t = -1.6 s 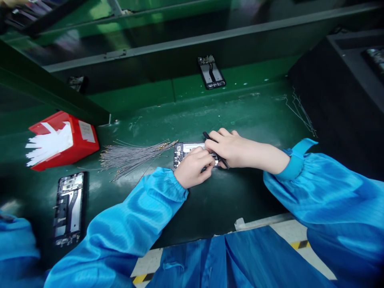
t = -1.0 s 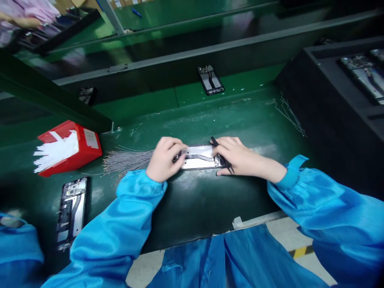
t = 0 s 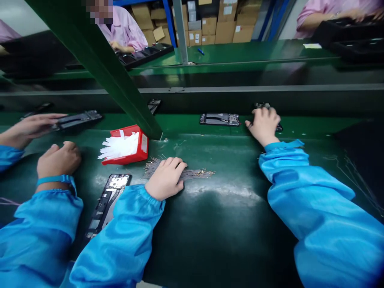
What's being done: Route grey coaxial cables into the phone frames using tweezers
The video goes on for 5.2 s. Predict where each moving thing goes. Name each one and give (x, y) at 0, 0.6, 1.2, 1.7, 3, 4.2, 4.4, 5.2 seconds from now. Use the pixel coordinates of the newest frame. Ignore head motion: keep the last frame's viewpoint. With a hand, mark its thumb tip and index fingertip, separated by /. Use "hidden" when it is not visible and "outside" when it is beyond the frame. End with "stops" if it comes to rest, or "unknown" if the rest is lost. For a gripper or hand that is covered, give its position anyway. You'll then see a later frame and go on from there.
black tweezers: (268, 108) (285, 151) (247, 201) (254, 186) (253, 187) (322, 191) (317, 199) (310, 216)
black phone frame with silver interior: (268, 117) (278, 138) (260, 194) (267, 198) (263, 194) (262, 193) (258, 191) (241, 189)
thin grey coaxial cable: hidden hidden hidden hidden (229, 186) (230, 198) (242, 202) (269, 211)
left hand: (181, 177)/(187, 166) (206, 179)/(210, 174) (215, 176)/(216, 174) (230, 187)/(231, 187) (230, 188)/(225, 189) (225, 201)/(227, 202) (236, 207)/(233, 208) (259, 210)/(255, 209)
right hand: (247, 122)/(253, 114) (273, 153)/(279, 148) (241, 203)/(239, 200) (245, 186)/(239, 184) (242, 190)/(238, 187) (296, 191)/(296, 190) (300, 200)/(301, 200) (291, 217)/(293, 211)

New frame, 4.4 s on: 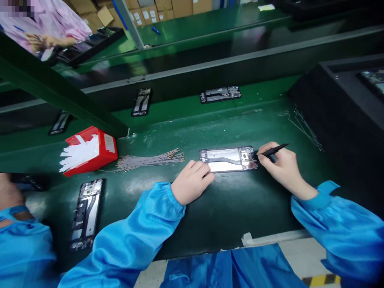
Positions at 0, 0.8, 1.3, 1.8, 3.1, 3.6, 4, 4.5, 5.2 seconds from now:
black tweezers: (272, 151) (266, 166) (266, 167) (263, 177) (239, 155) (240, 153) (237, 150) (233, 151) (227, 147)
black phone frame with silver interior: (228, 159) (215, 161) stops
thin grey coaxial cable: (215, 172) (237, 172) (236, 173) (237, 173) (228, 174) (227, 174) hidden hidden hidden
left hand: (210, 177)/(209, 179) (229, 174)/(227, 175) (229, 175)/(227, 175) (229, 173)/(227, 176) (227, 179)/(236, 177) (221, 172)/(230, 174) (219, 173)/(230, 175) (219, 173)/(230, 175) (220, 174)/(227, 177)
right hand: (261, 156)/(261, 156) (253, 172)/(254, 166) (252, 173)/(254, 168) (251, 178)/(251, 176) (240, 169)/(234, 163) (241, 171)/(235, 159) (238, 170)/(232, 158) (238, 170)/(230, 159) (230, 169)/(225, 156)

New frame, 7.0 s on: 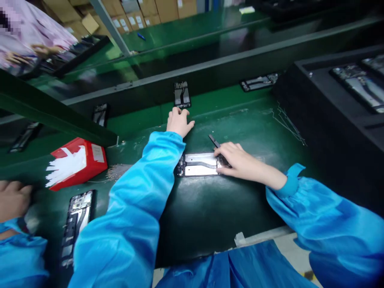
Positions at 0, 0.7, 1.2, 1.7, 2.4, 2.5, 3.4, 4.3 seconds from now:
black tweezers: (218, 149) (217, 119) (211, 83) (204, 167) (207, 165) (204, 164) (210, 162) (200, 174)
black phone frame with silver interior: (203, 164) (204, 132) (204, 97) (249, 89) stops
black phone frame with silver interior: (182, 94) (188, 84) (217, 182) (217, 180) (218, 172) (217, 172) (219, 169) (219, 169)
left hand: (193, 123)/(189, 117) (183, 104)/(182, 94) (197, 205)/(205, 199) (158, 171)/(161, 173) (171, 171)/(173, 172) (180, 171)/(182, 173) (189, 172)/(190, 176) (190, 174)/(189, 177)
right hand: (218, 169)/(215, 158) (217, 142)/(215, 129) (211, 101)/(207, 92) (208, 195)/(198, 175) (202, 166)/(196, 161) (200, 166)/(195, 163) (200, 168)/(199, 168) (194, 175)/(194, 178)

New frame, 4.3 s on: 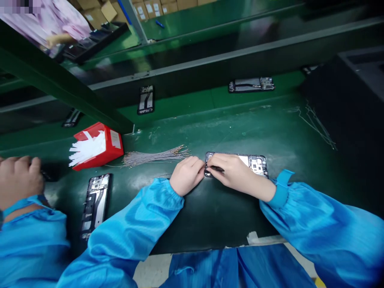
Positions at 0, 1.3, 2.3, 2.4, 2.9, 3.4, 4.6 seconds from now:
black tweezers: (216, 168) (221, 167) (285, 177) (284, 178) (281, 177) (277, 187) (248, 164)
black phone frame with silver interior: (236, 166) (237, 167) (220, 168) stops
thin grey coaxial cable: (205, 167) (206, 173) (244, 180) (243, 181) (244, 180) (243, 180) (235, 182)
left hand: (204, 167)/(202, 171) (204, 175)/(204, 177) (233, 182)/(230, 185) (232, 181)/(230, 185) (233, 181)/(230, 184) (233, 182)/(230, 185) (231, 185)/(242, 183)
right hand: (210, 168)/(209, 171) (212, 169)/(210, 169) (267, 181)/(265, 179) (265, 181)/(264, 179) (263, 180)/(262, 178) (262, 187)/(260, 186) (250, 176)/(239, 166)

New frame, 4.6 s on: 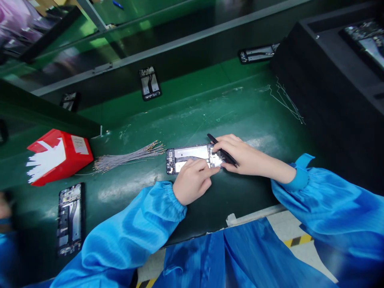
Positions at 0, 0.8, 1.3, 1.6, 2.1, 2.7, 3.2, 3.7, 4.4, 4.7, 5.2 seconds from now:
black tweezers: (223, 150) (219, 148) (217, 147) (214, 146) (210, 146) (209, 148) (204, 149) (200, 148) (200, 98) (223, 44) (195, 65)
black phone frame with silver interior: (196, 159) (194, 158) (193, 158) (191, 158) (190, 160) (189, 160) (189, 159) (189, 160) (191, 105) (222, 37) (230, 48)
black phone frame with silver interior: (150, 83) (150, 83) (150, 83) (150, 83) (150, 83) (150, 83) (150, 83) (150, 83) (150, 83) (150, 83) (166, 50)
left hand: (208, 174)/(219, 170) (201, 169)/(212, 169) (203, 170)/(212, 169) (199, 169)/(210, 168) (198, 170)/(208, 172) (198, 169)/(206, 171) (198, 166)/(204, 169) (198, 170)/(206, 172) (157, 148)/(160, 142) (157, 149)/(158, 146) (156, 144)/(158, 147)
right hand: (226, 162)/(214, 154) (221, 162)/(213, 151) (222, 162)/(212, 151) (217, 162)/(210, 150) (213, 164)/(206, 149) (212, 164)/(205, 152) (209, 161)/(203, 153) (213, 162)/(201, 153) (206, 124)/(200, 108) (222, 67)/(216, 52) (190, 88)/(195, 76)

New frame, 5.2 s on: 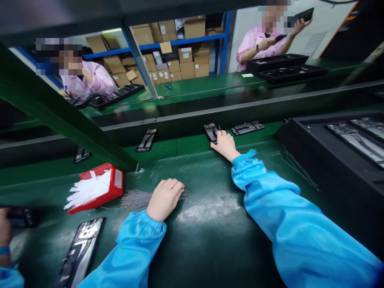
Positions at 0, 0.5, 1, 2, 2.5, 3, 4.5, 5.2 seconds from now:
black tweezers: (219, 130) (220, 206) (214, 204) (221, 208) (221, 207) (217, 219) (262, 212) (261, 210)
black phone frame with silver interior: (213, 134) (217, 193) (222, 204) (221, 204) (220, 204) (221, 203) (213, 212) (213, 213)
thin grey coaxial cable: hidden hidden hidden (202, 216) (165, 230) (203, 218) (234, 222) (234, 222)
left hand: (182, 189)/(182, 191) (201, 205)/(207, 204) (200, 208)/(202, 210) (201, 216)/(198, 221) (202, 217)/(199, 223) (200, 217)/(199, 222) (224, 226)/(222, 232) (225, 226)/(223, 231)
right hand: (213, 144)/(218, 136) (221, 234)/(216, 212) (215, 220)/(209, 207) (211, 212)/(208, 213) (212, 212)/(208, 213) (207, 219)/(206, 223) (248, 217)/(245, 215) (247, 218)/(246, 218)

